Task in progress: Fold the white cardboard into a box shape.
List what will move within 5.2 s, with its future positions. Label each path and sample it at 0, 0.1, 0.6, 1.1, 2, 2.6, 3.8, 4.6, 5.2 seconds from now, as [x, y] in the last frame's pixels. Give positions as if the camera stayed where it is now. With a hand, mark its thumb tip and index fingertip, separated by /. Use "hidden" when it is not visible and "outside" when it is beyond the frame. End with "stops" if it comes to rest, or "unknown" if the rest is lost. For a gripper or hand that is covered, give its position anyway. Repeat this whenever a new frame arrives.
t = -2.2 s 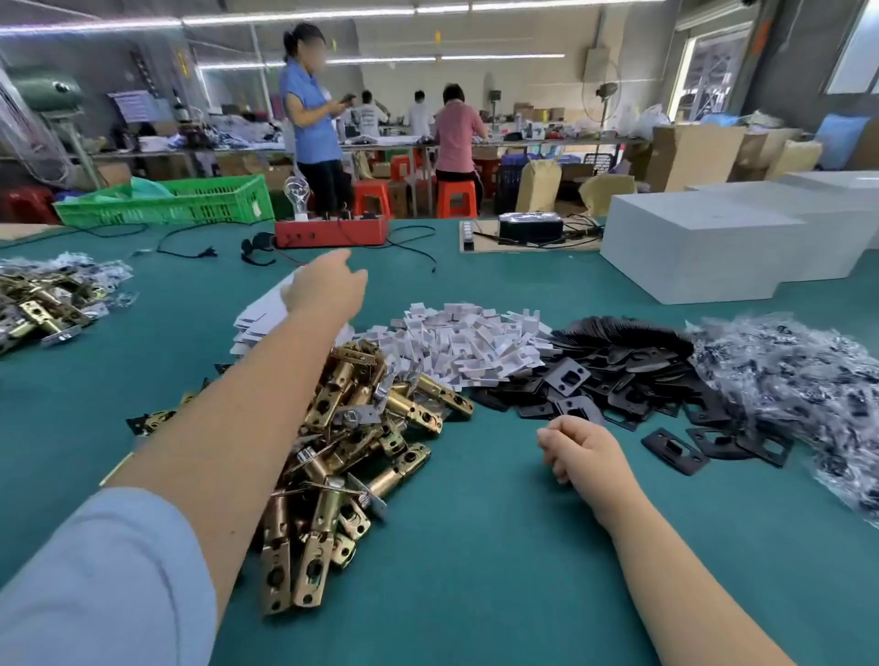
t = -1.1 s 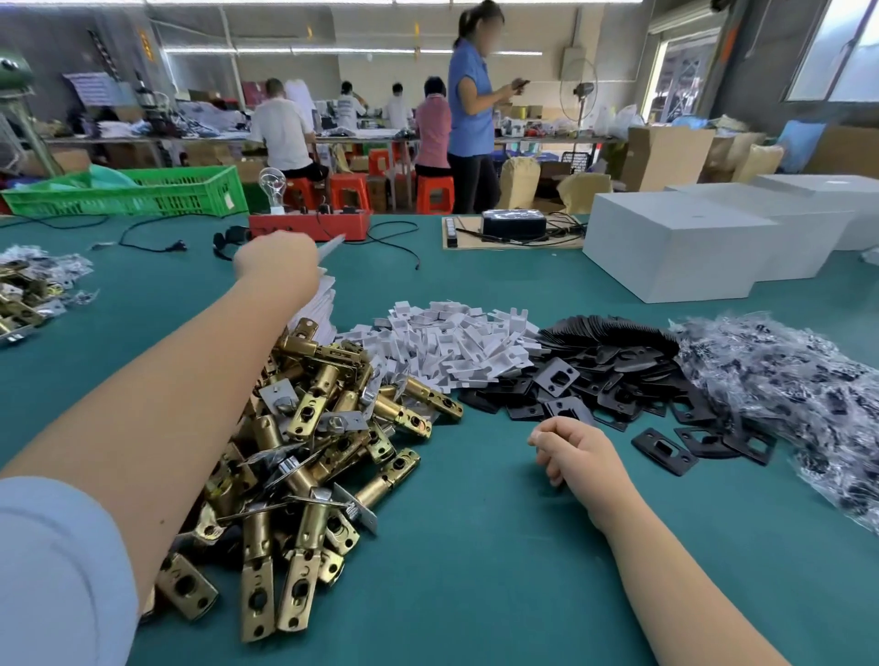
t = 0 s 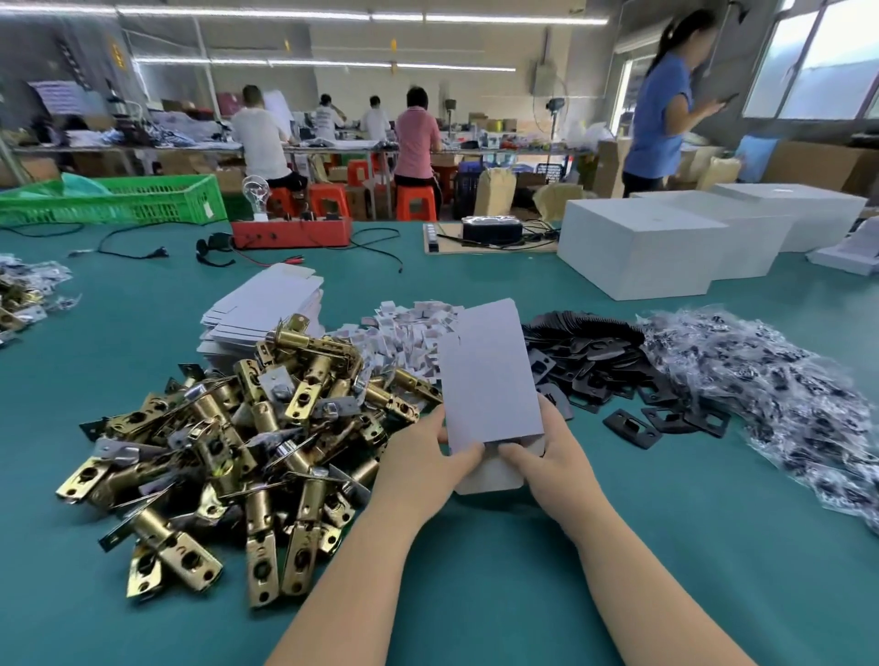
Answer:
white cardboard box: [489, 389] [491, 388] [495, 392] [480, 391] [505, 466] [487, 417] [506, 406] [528, 386] [508, 390]
left hand: [486, 437]/[480, 410] [486, 438]/[482, 410] [507, 431]/[505, 424] [483, 411]/[488, 430] [480, 418]/[491, 446] [453, 399]/[464, 394] [500, 447]/[483, 394] [508, 429]/[482, 375] [490, 417]/[485, 413]
right hand: [503, 442]/[509, 386] [509, 437]/[517, 374] [544, 440]/[528, 371] [493, 428]/[513, 373] [522, 418]/[510, 447] [527, 409]/[541, 379] [520, 444]/[527, 372] [519, 411]/[548, 382] [511, 415]/[520, 387]

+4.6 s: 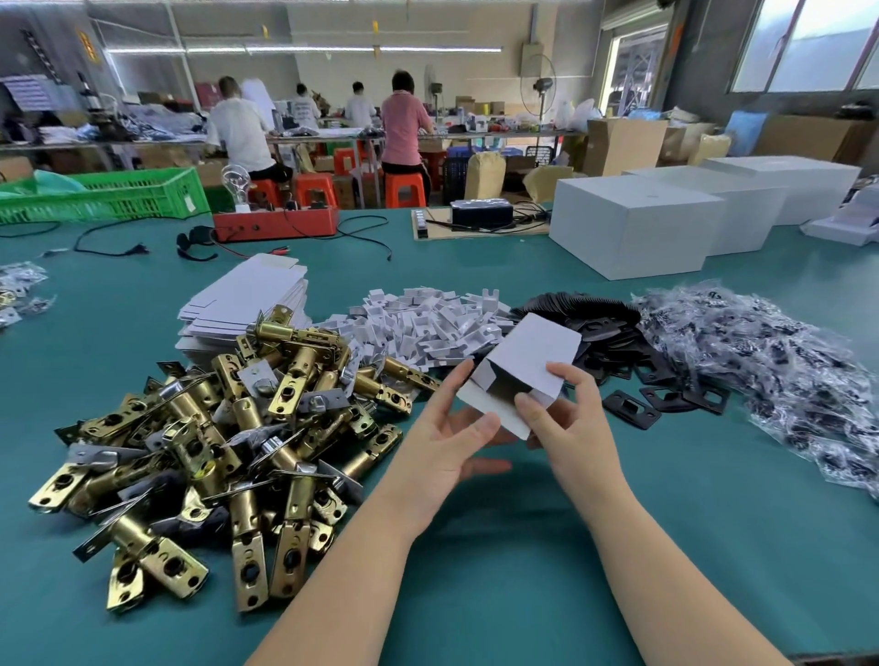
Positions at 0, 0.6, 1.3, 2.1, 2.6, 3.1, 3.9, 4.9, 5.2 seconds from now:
white cardboard box: [522, 371] [501, 376] [499, 388] [504, 447] [511, 444] [505, 439] [516, 441] [482, 403] [489, 390]
left hand: [502, 416]/[474, 361] [483, 404]/[478, 400] [431, 379]/[441, 361] [439, 386]/[458, 389] [459, 401]/[462, 366] [440, 396]/[460, 372] [464, 398]/[466, 363] [427, 389]/[460, 413] [452, 376]/[473, 366]
right hand: [513, 396]/[543, 366] [506, 401]/[514, 371] [551, 390]/[546, 387] [522, 403]/[513, 425] [534, 399]/[552, 442] [531, 395]/[547, 444] [534, 397]/[555, 443] [481, 436]/[477, 403] [497, 414]/[496, 386]

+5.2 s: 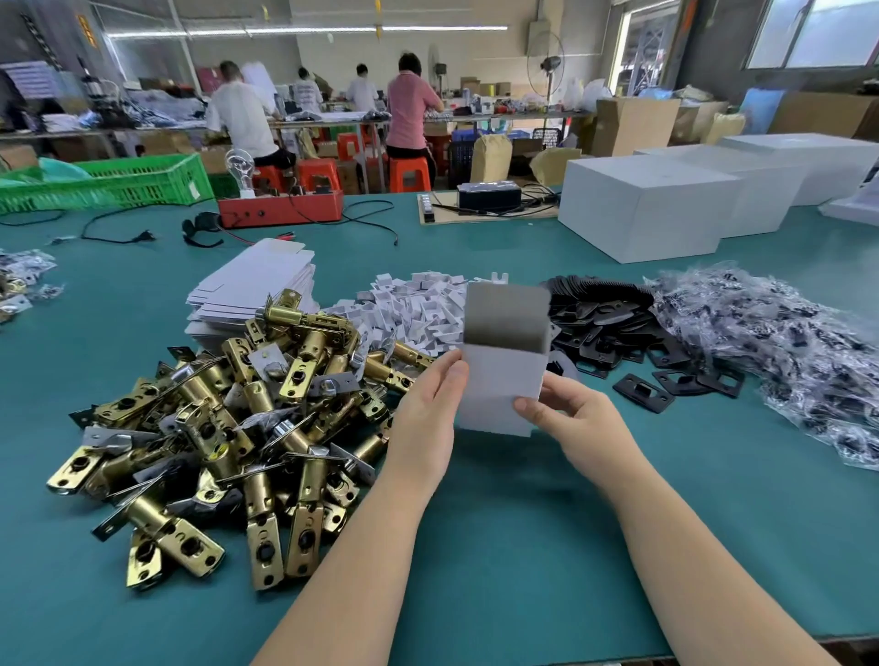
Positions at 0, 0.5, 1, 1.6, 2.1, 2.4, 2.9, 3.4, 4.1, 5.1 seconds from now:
white cardboard box: [501, 373] [491, 387] [498, 390] [494, 389] [491, 401] [501, 415] [500, 426] [504, 433] [521, 414] [521, 405]
left hand: [464, 359]/[485, 349] [461, 364]/[468, 381] [442, 366]/[469, 381] [450, 368]/[473, 385] [442, 364]/[454, 334] [490, 393]/[484, 343] [480, 410]/[483, 335] [486, 403]/[485, 332] [494, 381]/[493, 346] unknown
right hand: [510, 397]/[508, 369] [498, 418]/[520, 334] [506, 416]/[527, 355] [507, 405]/[539, 339] [511, 388]/[525, 362] [505, 409]/[541, 350] [492, 420]/[553, 324] [496, 409]/[524, 367] [515, 402]/[545, 345] [501, 405]/[536, 346]

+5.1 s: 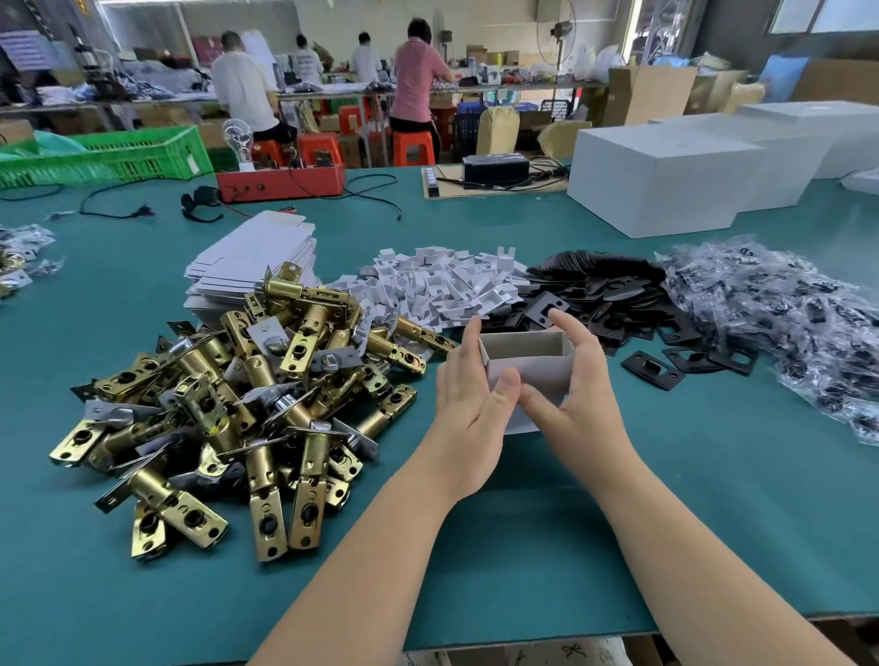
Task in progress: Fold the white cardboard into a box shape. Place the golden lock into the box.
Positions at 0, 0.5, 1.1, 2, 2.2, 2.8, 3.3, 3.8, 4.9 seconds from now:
golden lock latch: [305, 294] [305, 294] [325, 297] [322, 262] [422, 248] [534, 288] [542, 295] [536, 324] hidden
right hand: [507, 380]/[544, 320] [509, 378]/[538, 337] [511, 372]/[535, 337] [505, 380]/[558, 312] [502, 381]/[540, 329] [501, 376]/[563, 302] [504, 375]/[559, 303] [506, 375]/[552, 306] [558, 336]/[531, 310]

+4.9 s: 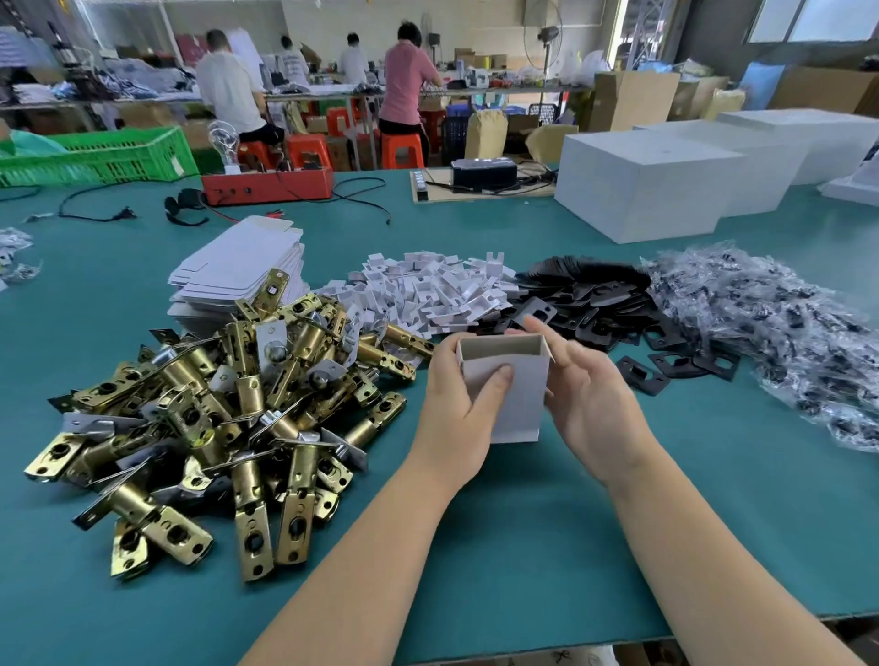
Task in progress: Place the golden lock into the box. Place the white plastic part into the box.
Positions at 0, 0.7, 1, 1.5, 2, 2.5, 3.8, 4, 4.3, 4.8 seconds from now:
white cardboard box: [503, 390] [478, 371] [479, 372] [492, 374] [495, 378] [503, 374] [493, 382] stops
white plastic part: hidden hidden [470, 317] [530, 297] [510, 330] [524, 328] [483, 349] [482, 349] stops
left hand: [508, 368]/[487, 340] [468, 356]/[453, 336] [471, 356]/[459, 333] [488, 350]/[470, 319] [480, 357]/[466, 323] [478, 351]/[483, 321] [476, 384]/[477, 336] [474, 382]/[477, 330] [481, 373]/[482, 329] [487, 371]/[491, 333]
right hand: [546, 345]/[519, 319] [457, 327]/[467, 302] [465, 315]/[462, 302] [539, 268]/[534, 259] [503, 306]/[498, 308] [544, 304]/[516, 310] [554, 301]/[516, 290] [561, 312]/[534, 309] [481, 342]/[472, 343] [452, 322]/[480, 355]

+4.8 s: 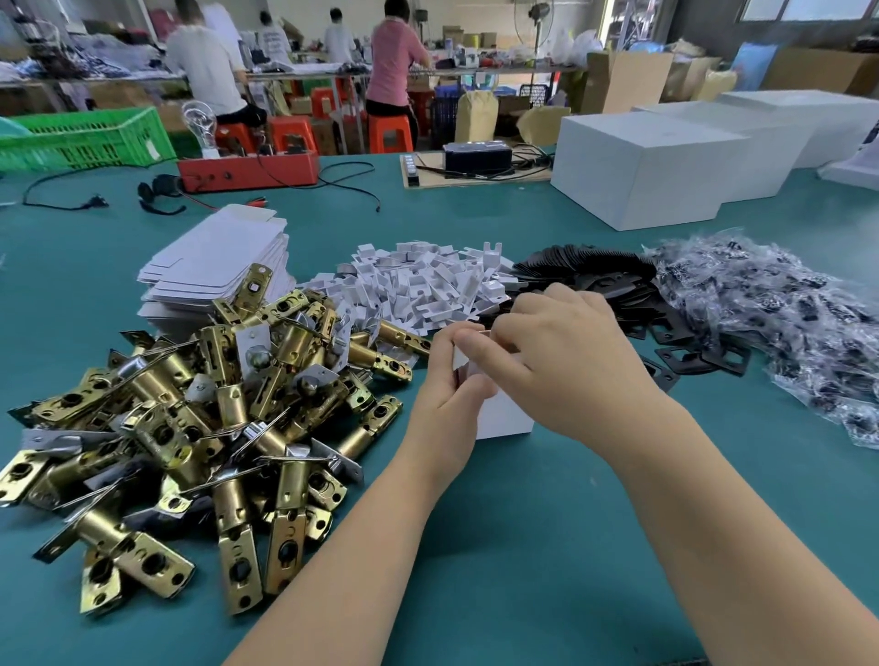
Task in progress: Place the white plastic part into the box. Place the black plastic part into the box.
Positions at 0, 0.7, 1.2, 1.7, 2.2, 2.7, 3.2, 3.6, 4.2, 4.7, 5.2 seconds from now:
white cardboard box: [494, 391] [503, 387] [504, 388] [503, 387] [504, 387] [501, 390] [499, 390] [498, 390] [510, 388] [528, 394] [520, 398]
white plastic part: [480, 355] [474, 358] [473, 358] [474, 357] hidden hidden hidden hidden [485, 356] [504, 376] hidden
black plastic plate: hidden [568, 359] [579, 347] [587, 321] [493, 318] [479, 346] hidden hidden hidden hidden hidden
small clear bag of screws: hidden hidden hidden hidden hidden hidden hidden hidden [704, 329] [701, 307] [521, 358]
left hand: [493, 374]/[496, 332] [482, 396]/[494, 339] [482, 393]/[494, 337] [485, 392]/[493, 336] [489, 386]/[493, 329] [489, 386]/[493, 331] [490, 387]/[493, 332] [487, 387]/[492, 334] [496, 391]/[497, 334] [501, 415]/[515, 353] [497, 413]/[514, 350]
right hand: [456, 326]/[485, 358] [545, 356]/[576, 344] [590, 316]/[583, 327] [586, 328]/[584, 322] [498, 307]/[476, 294] [480, 333]/[452, 339] [483, 345]/[525, 381] [501, 343]/[487, 349] [698, 338]/[694, 323] [690, 297]/[711, 287] [517, 347]/[507, 346]

